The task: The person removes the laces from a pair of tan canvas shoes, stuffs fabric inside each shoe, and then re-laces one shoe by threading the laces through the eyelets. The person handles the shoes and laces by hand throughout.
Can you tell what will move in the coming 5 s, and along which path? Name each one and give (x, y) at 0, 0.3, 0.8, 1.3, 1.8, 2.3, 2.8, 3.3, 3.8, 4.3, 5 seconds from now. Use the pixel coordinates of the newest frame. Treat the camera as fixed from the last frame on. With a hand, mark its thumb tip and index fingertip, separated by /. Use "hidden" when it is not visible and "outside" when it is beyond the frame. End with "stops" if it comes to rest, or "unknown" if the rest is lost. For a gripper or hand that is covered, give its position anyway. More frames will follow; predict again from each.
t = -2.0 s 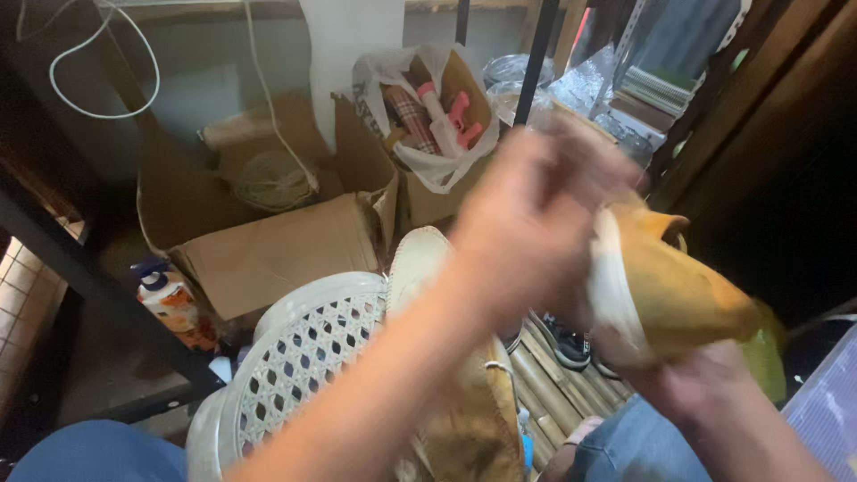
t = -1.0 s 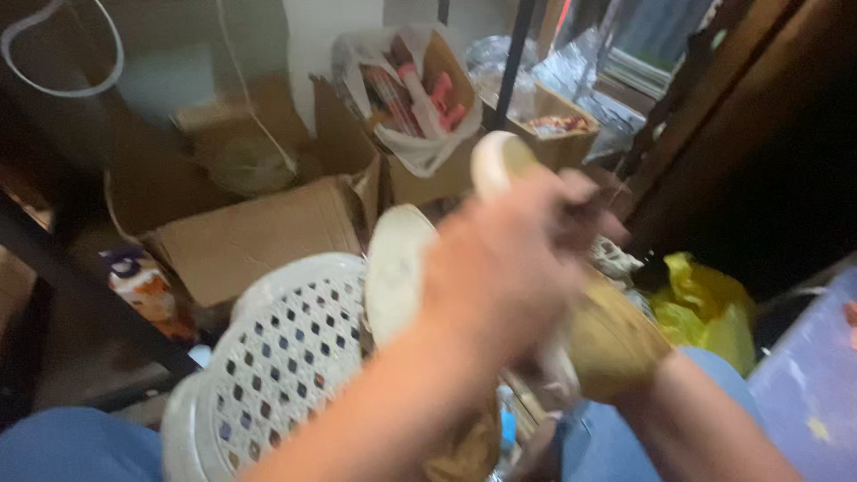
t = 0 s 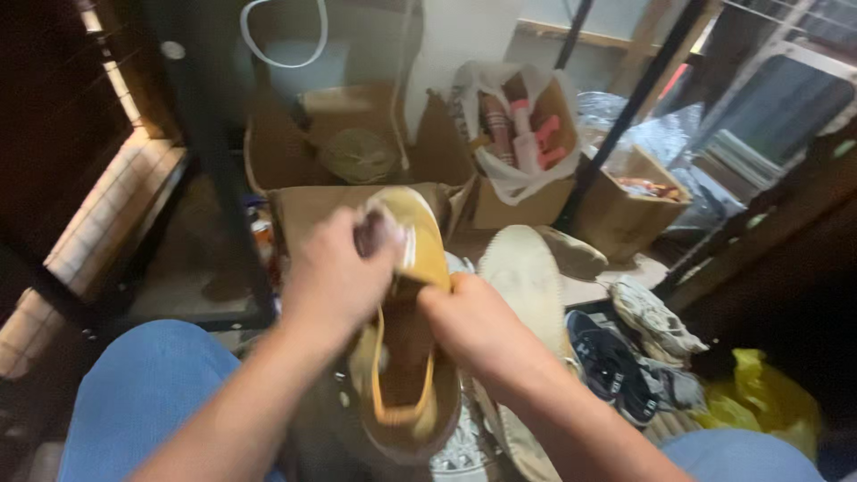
tan canvas shoe: (404, 321) (429, 363) (432, 335) (432, 335) (412, 329) (395, 356) (409, 357) (397, 326) (403, 347) (441, 357) (443, 345)
patterned cloth rag: (375, 234) (398, 339) (369, 358) (356, 368) (350, 363) (345, 312) (342, 331) (368, 449) (410, 347) (411, 218) (416, 297)
left hand: (393, 238)/(361, 242) (409, 363)/(373, 315) (366, 118)/(307, 49) (433, 285)/(408, 241) (361, 313)/(346, 322) (348, 282)/(336, 286) (329, 248)/(324, 248) (387, 378)/(387, 358) (408, 354)/(412, 320) (405, 179)/(396, 193) (416, 332)/(417, 311)
right hand: (425, 303)/(426, 312) (395, 301)/(405, 269) (483, 131)/(484, 118) (446, 231)/(436, 225) (384, 402)/(417, 377) (409, 300)/(404, 282) (400, 346)/(408, 322) (391, 313)/(374, 343) (414, 300)/(381, 307) (509, 198)/(421, 211) (484, 302)/(503, 277)

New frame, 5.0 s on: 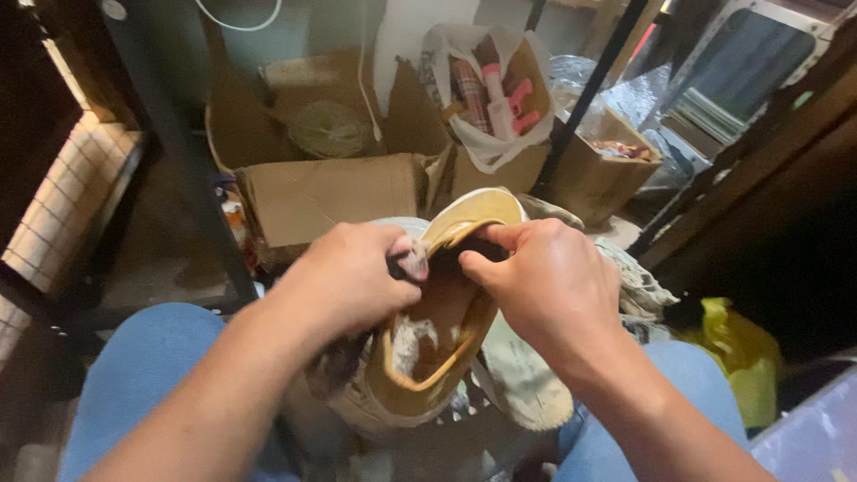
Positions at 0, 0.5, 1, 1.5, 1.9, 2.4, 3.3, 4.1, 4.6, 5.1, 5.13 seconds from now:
tan canvas shoe: (435, 308) (451, 345) (448, 329) (427, 332) (428, 333) (428, 333) (428, 333) (428, 333) (428, 333) (420, 339) (419, 339)
patterned cloth rag: (406, 261) (449, 284) (415, 389) (443, 376) (438, 370) (438, 370) (438, 370) (438, 400) (394, 282) (276, 250) (290, 250)
left hand: (408, 296)/(408, 276) (441, 300)/(427, 279) (419, 360)/(413, 355) (445, 366)/(438, 352) (337, 172)/(330, 154) (290, 77)/(276, 54) (327, 137)/(302, 94) (376, 321)/(371, 305) (382, 285)/(383, 262) (195, 221)/(257, 205) (245, 239)/(290, 224)
right hand: (475, 262)/(493, 238) (460, 296)/(439, 259) (467, 293)/(427, 245) (459, 284)/(422, 240) (730, 90)/(731, 84) (722, 134)/(727, 106) (533, 230)/(523, 208) (377, 385)/(395, 361) (414, 255)/(395, 237) (383, 378)/(421, 321) (389, 366)/(420, 321)

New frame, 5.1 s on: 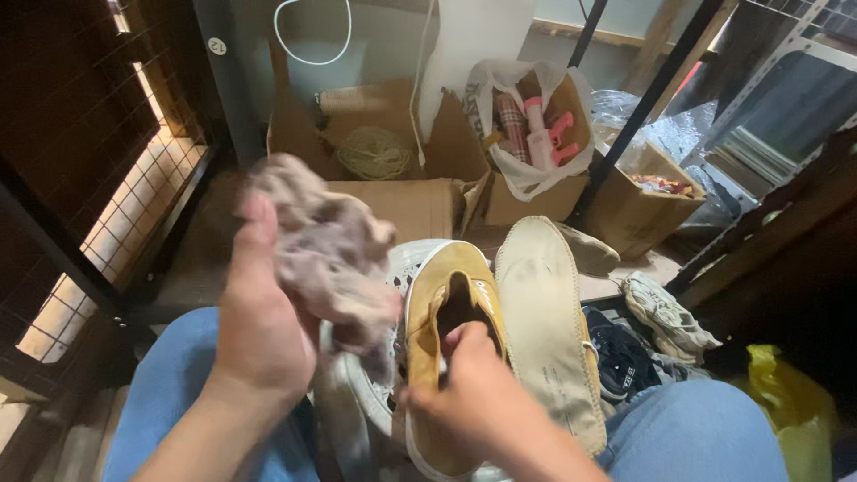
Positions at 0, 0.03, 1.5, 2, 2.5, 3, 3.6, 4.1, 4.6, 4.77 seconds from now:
tan canvas shoe: (449, 355) (448, 355) (450, 344) (454, 351) (450, 354) (456, 359) (450, 362) (449, 363) (452, 366) (451, 372)
patterned cloth rag: (328, 261) (340, 261) (433, 316) (481, 251) (445, 288) (432, 314) (446, 272) (427, 310) (443, 382) (435, 326)
left hand: (262, 232)/(313, 220) (302, 250)/(340, 238) (429, 323)/(424, 323) (460, 263)/(469, 243) (428, 283)/(432, 276) (422, 348)/(424, 352) (454, 257)/(455, 228) (423, 304)/(422, 287) (430, 379)/(421, 369) (430, 326)/(424, 320)
right hand: (412, 389)/(449, 338) (418, 378)/(448, 338) (445, 316)/(469, 253) (434, 318)/(471, 247) (436, 326)/(461, 254) (427, 332)/(468, 250) (439, 329)/(461, 251) (437, 327)/(458, 257) (448, 325)/(455, 270) (451, 323)/(453, 272)

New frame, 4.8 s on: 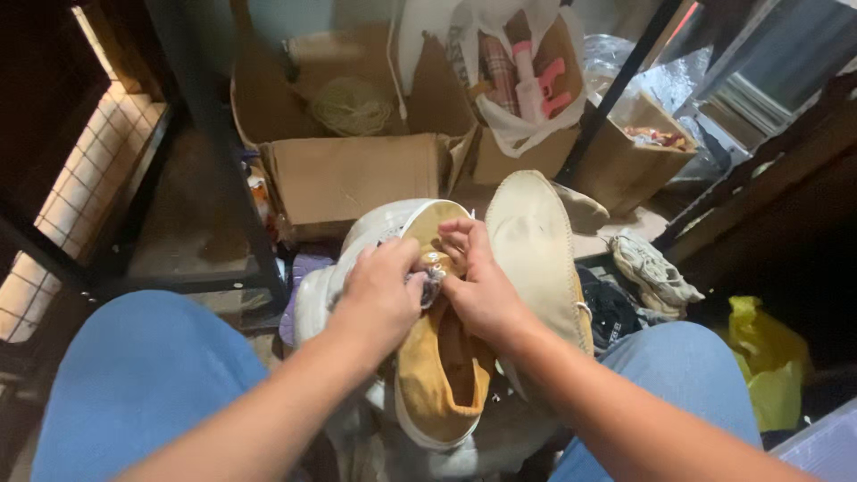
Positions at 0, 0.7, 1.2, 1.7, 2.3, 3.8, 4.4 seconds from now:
tan canvas shoe: (442, 328) (436, 314) (435, 141) (382, 335) (370, 336) (442, 312) (428, 294)
patterned cloth rag: (426, 281) (361, 287) (279, 248) (383, 227) (340, 246) (419, 245) (416, 348)
left hand: (420, 281)/(414, 274) (365, 259)/(347, 250) (267, 221)/(262, 223) (369, 218)/(359, 207) (373, 262)/(322, 236) (418, 262)/(399, 251) (419, 353)/(408, 340)
right hand: (443, 278)/(446, 225) (437, 446)/(445, 402) outside/(431, 48) (426, 242)/(413, 254) (368, 323)/(380, 293) (435, 267)/(429, 269) (425, 298)/(418, 274)

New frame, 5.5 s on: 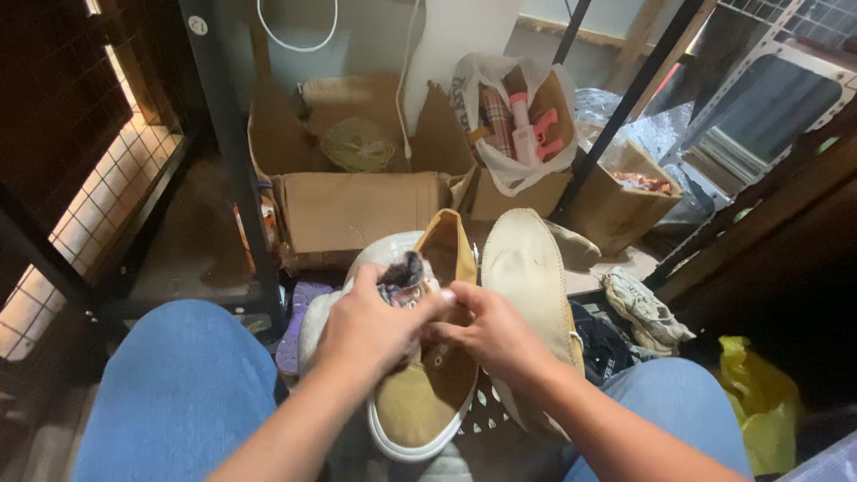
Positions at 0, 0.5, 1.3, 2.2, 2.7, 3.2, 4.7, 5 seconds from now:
tan canvas shoe: (426, 348) (436, 338) (429, 333) (427, 339) (427, 344) (366, 247) (448, 164) (470, 219)
patterned cloth rag: (404, 281) (385, 277) (386, 331) (443, 308) (423, 239) (301, 244) (440, 244) (416, 355)
left hand: (441, 300)/(382, 277) (406, 286)/(379, 278) (394, 301)/(361, 297) (432, 315)/(428, 303) (409, 258)/(425, 225) (291, 202)/(272, 200) (449, 293)/(448, 282) (431, 303)/(439, 310)
right hand: (428, 331)/(429, 315) (431, 330)/(457, 315) (419, 349)/(430, 306) (423, 371)/(420, 333) (427, 376)/(427, 332) (409, 293)/(418, 282) (466, 183)/(501, 145) (492, 220)/(505, 221)

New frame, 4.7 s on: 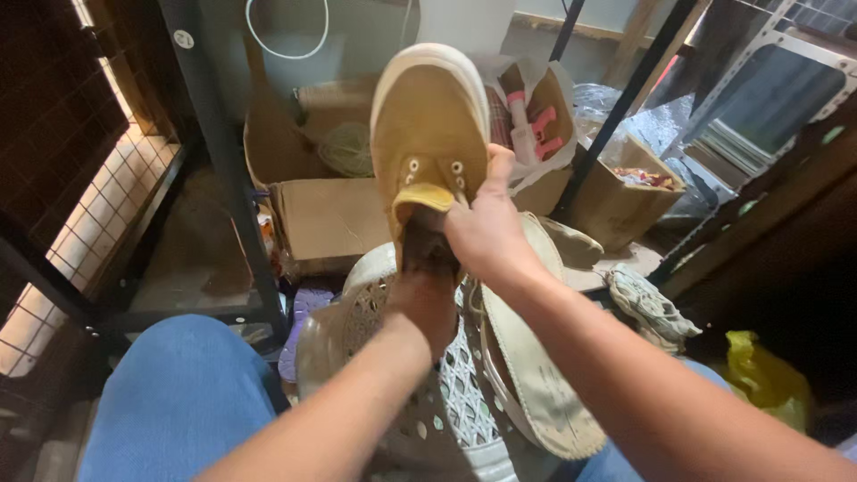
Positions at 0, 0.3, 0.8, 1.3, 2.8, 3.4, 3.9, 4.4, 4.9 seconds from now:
tan canvas shoe: (428, 167) (457, 222) (455, 214) (471, 192) (430, 292) (442, 309) (365, 239) (345, 290) (387, 330)
patterned cloth rag: (428, 248) (406, 365) (416, 325) (426, 285) (423, 210) (374, 214) (377, 191) (459, 311) (312, 248)
left hand: (439, 298)/(438, 286) (418, 311)/(428, 318) (440, 360)/(430, 323) (451, 318)/(439, 296) (441, 208)/(445, 182) (411, 224)/(386, 185) (392, 231)/(396, 184) (510, 328)/(484, 296) (334, 235)/(335, 222)
right hand: (448, 187)/(483, 146) (479, 222)/(493, 222) (485, 225)/(502, 218) (492, 218)/(522, 182) (445, 257)/(453, 248) (455, 264)/(446, 240) (460, 259)/(454, 198) (466, 330)/(456, 287) (460, 376)/(450, 323)

